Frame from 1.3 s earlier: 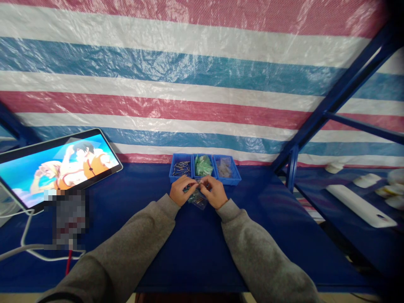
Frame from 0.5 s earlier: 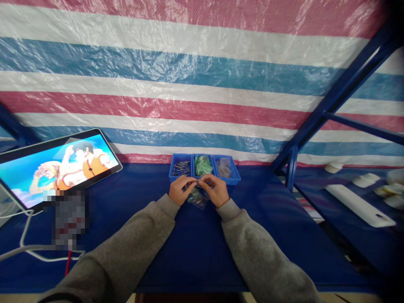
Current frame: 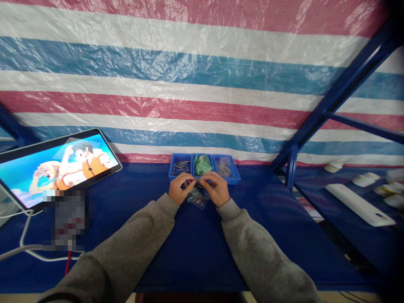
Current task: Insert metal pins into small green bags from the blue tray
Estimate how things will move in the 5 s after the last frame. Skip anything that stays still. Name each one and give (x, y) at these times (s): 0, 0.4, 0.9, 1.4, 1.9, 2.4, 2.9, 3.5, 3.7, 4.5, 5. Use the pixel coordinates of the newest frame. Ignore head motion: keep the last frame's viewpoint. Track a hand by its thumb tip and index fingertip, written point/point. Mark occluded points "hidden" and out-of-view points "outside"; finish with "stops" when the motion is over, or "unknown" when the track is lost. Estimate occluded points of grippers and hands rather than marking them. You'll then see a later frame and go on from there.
right hand: (202, 182)/(200, 182) (200, 182)/(198, 182) (202, 180)/(202, 183) (202, 181)/(200, 178) (201, 180)/(201, 184) (208, 176)/(201, 176) (202, 180)/(201, 181) (206, 177)/(200, 178) (206, 178)/(200, 178) (202, 179)/(200, 180) (200, 182)/(199, 180)

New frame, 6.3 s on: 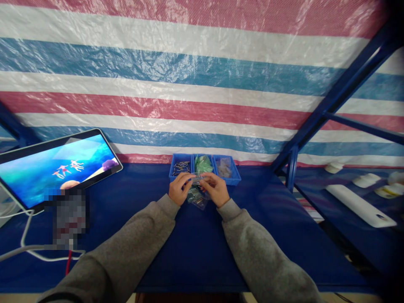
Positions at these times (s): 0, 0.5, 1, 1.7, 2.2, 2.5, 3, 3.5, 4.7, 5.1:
small clear plastic bag: (197, 179) (197, 180) (196, 181) (199, 180) (204, 173) (224, 166) (224, 167) (224, 167) hidden hidden
metal pin: hidden hidden hidden hidden hidden (203, 186) (201, 186) (198, 178) (197, 182) (197, 183)
right hand: (201, 182)/(201, 177) (202, 181)/(200, 177) (201, 181)/(200, 183) (203, 181)/(201, 177) (209, 176)/(209, 177) (225, 169)/(228, 165) (202, 189)/(202, 189) (204, 180)/(204, 182) (202, 181)/(201, 189) (201, 182)/(200, 187)

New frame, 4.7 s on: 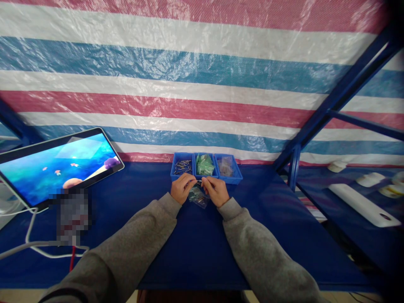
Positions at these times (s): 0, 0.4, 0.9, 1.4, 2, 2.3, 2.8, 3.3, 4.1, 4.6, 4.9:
left hand: (196, 182)/(197, 182) (196, 182)/(195, 184) (195, 182)/(191, 191) (198, 184)/(198, 185) (199, 185)/(197, 186) (198, 184)/(197, 184) (197, 183)/(197, 184) (195, 182)/(197, 180) (195, 181)/(194, 180) (195, 182)/(197, 182) (193, 180)/(191, 189)

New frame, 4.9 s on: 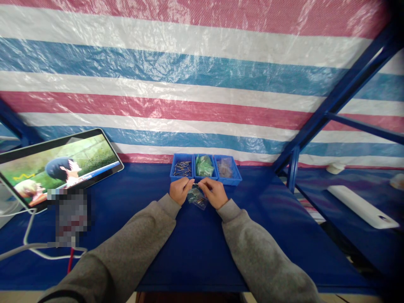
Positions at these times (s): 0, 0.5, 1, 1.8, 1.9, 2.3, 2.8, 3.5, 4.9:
left hand: (193, 181)/(191, 190) (196, 185)/(197, 187) (195, 184)/(193, 193) (196, 185)/(196, 186) (196, 185)/(198, 184) (195, 183)/(198, 179) (196, 184)/(199, 182) (194, 183)/(199, 178) (197, 185)/(198, 185)
right hand: (200, 184)/(200, 189) (203, 181)/(206, 194) (200, 184)/(205, 199) (202, 182)/(204, 194) (201, 182)/(204, 194) (205, 179)/(205, 191) (205, 179)/(204, 189) (204, 180)/(204, 189) (201, 182)/(204, 193)

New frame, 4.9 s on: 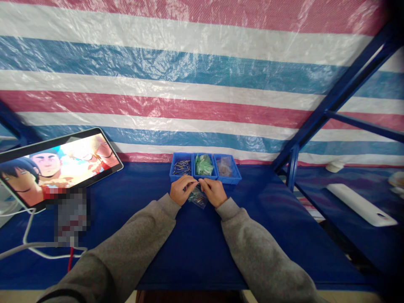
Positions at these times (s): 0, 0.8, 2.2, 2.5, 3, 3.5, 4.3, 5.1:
metal pin: (198, 182) (188, 167) hidden hidden hidden hidden hidden hidden
small clear plastic bag: (200, 200) (200, 200) (200, 185) (198, 182) stops
left hand: (196, 184)/(197, 184) (187, 175)/(189, 170) (198, 185)/(198, 181) (196, 183)/(198, 182) (196, 182)/(196, 180) (195, 185)/(200, 180) (196, 184)/(197, 181) (193, 184)/(199, 179)
right hand: (201, 181)/(203, 192) (202, 179)/(204, 190) (201, 181)/(204, 183) (201, 182)/(200, 179) (201, 184)/(200, 184) (204, 180)/(202, 183) (203, 179)/(200, 188) (203, 179)/(202, 187)

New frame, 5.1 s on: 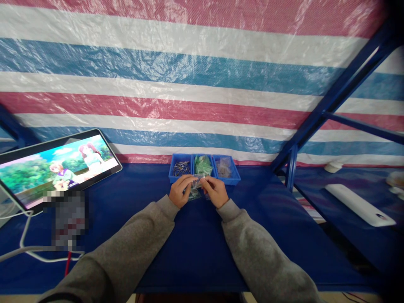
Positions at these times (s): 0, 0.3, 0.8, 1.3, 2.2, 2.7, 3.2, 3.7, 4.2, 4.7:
small clear plastic bag: (198, 181) (199, 182) (197, 181) (198, 182) (198, 180) (199, 182) (196, 183) (223, 167) stops
right hand: (202, 180)/(202, 188) (204, 179)/(202, 189) (199, 183)/(199, 184) (203, 179)/(200, 179) (203, 181)/(201, 176) (207, 178)/(202, 179) (200, 183)/(201, 185) (226, 168)/(225, 165) (205, 189)/(204, 188) (204, 187)/(204, 188)

